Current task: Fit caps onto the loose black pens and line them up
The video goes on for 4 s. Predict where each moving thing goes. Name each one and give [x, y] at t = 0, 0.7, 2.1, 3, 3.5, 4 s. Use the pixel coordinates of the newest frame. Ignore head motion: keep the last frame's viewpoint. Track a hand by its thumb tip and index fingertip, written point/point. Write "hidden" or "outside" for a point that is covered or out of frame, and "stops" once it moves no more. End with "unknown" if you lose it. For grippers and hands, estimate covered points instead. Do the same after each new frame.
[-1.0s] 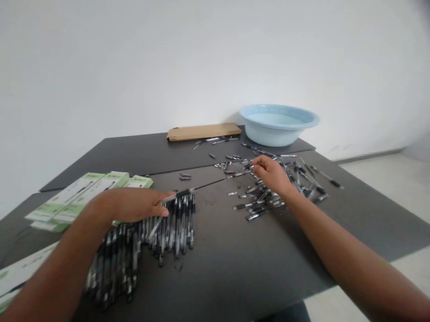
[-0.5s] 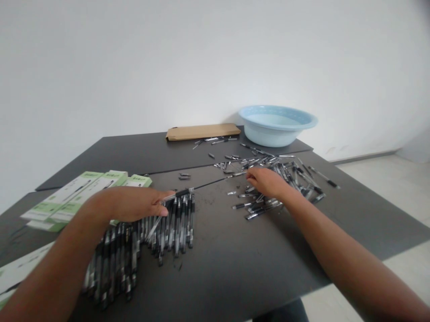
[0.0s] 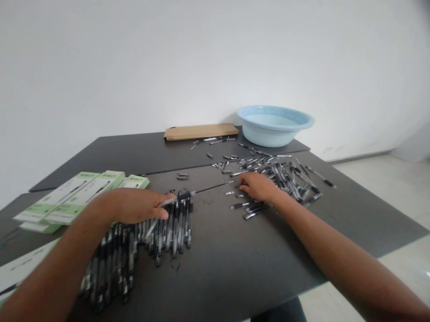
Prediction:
clear pen with black grip: [172, 199] [174, 202] [176, 203] [187, 209] stops
small silver pen tip: hidden hidden [231, 186] [211, 203] stops
right hand: [242, 187]/[242, 184] [248, 182]/[244, 181] [233, 187]/[233, 184] [215, 205]/[212, 200] [214, 208]/[212, 206] [214, 209]/[211, 206]

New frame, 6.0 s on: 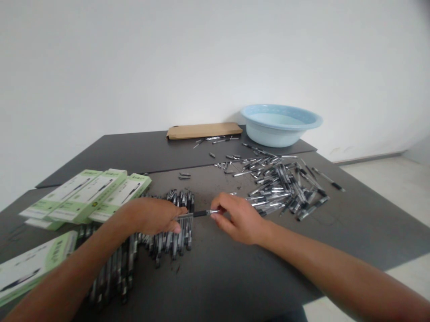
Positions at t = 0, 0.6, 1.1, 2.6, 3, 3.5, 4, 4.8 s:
right hand: [215, 217]/[214, 214] [214, 220]/[214, 214] [214, 219]/[215, 216] [215, 220]/[214, 219] [213, 220]/[212, 216] [212, 219]/[212, 216] [212, 221]/[218, 224] [250, 167]/[250, 164]

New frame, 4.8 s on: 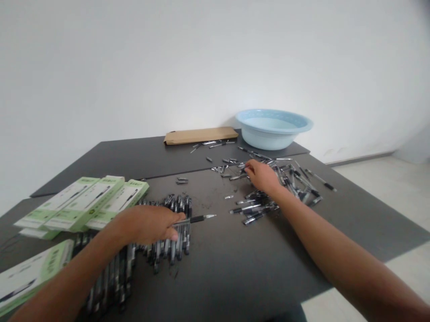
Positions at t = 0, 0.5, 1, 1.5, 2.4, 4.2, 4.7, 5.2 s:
clear pen with black grip: [189, 220] [184, 216] [185, 214] [186, 216] [190, 218] [189, 225] [193, 215] [206, 209]
clear and black pen cap: hidden hidden [220, 188] [222, 200] [212, 212] [210, 221] [212, 211] [221, 200]
left hand: [175, 234]/[182, 220] [168, 231]/[178, 213] [171, 232]/[178, 218] [174, 232]/[179, 219] [175, 235]/[183, 219] [170, 231]/[182, 212] [175, 228]/[184, 206] [188, 230]/[193, 204]
right hand: [246, 170]/[246, 167] [226, 174]/[224, 174] [220, 192]/[220, 187] [222, 204]/[222, 199] [209, 217]/[209, 212] [208, 228]/[202, 224] [203, 232]/[200, 208] [208, 211]/[202, 206]

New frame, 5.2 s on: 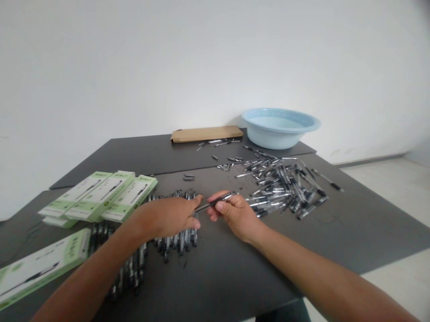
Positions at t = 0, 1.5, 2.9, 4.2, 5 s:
clear pen with black grip: [214, 203] [248, 204] [189, 218] [193, 222] [198, 223]
clear and black pen cap: [228, 195] [249, 186] [196, 191] hidden [200, 200]
left hand: [196, 223]/[200, 199] [190, 235]/[197, 218] [180, 227]/[186, 213] [179, 223]/[183, 214] [177, 221]/[182, 211]
right hand: [216, 205]/[210, 201] [249, 171]/[236, 188] [194, 191]/[197, 202] [196, 203]/[200, 202] [251, 172]/[249, 172]

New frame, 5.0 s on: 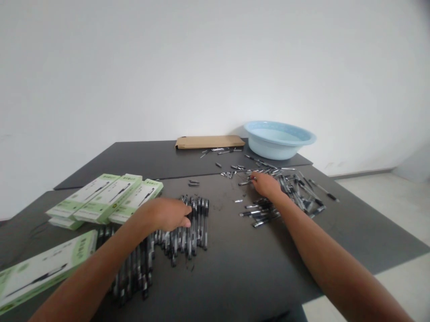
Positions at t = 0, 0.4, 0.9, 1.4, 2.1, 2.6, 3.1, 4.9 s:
clear pen with black grip: hidden hidden [236, 179] [225, 193] [224, 193] [224, 197] [210, 205] [201, 209]
clear and black pen cap: hidden hidden hidden [218, 176] [222, 176] [234, 187] [224, 198] [230, 200]
left hand: [188, 223]/[190, 214] [189, 224]/[191, 219] [190, 228]/[192, 222] [193, 229]/[195, 222] [198, 228]/[201, 216] [214, 226]/[214, 201] [203, 221]/[204, 196] [192, 225]/[197, 208]
right hand: [254, 179]/[252, 179] [253, 181]/[250, 181] [240, 181]/[235, 177] [224, 195]/[223, 191] [222, 197]/[221, 191] [220, 203]/[219, 199] [224, 195]/[226, 203] [227, 205]/[226, 202]

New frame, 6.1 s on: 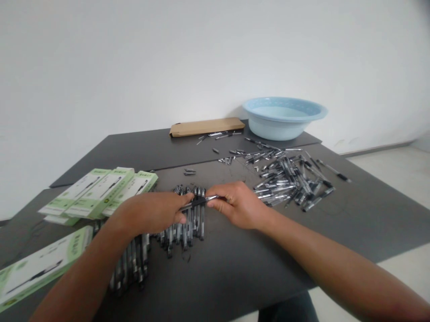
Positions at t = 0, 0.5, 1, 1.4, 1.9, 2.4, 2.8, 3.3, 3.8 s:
clear pen with black grip: [195, 203] [200, 200] [207, 196] [222, 201] [210, 211] stops
clear and black pen cap: [212, 198] [217, 194] [221, 186] [219, 180] [206, 191] stops
left hand: [183, 218]/[191, 196] [183, 214]/[192, 199] [195, 218]/[199, 203] [193, 225]/[197, 194] [193, 229]/[196, 201] [191, 225]/[195, 201] [191, 228]/[196, 204] [188, 227]/[195, 207] [188, 228]/[195, 209]
right hand: [209, 204]/[207, 204] [208, 205]/[204, 192] [208, 194]/[200, 196] [217, 188]/[226, 198] [207, 199]/[210, 201] [223, 185]/[222, 183] [252, 199]/[249, 194] [242, 195]/[241, 192] [245, 203]/[243, 202]

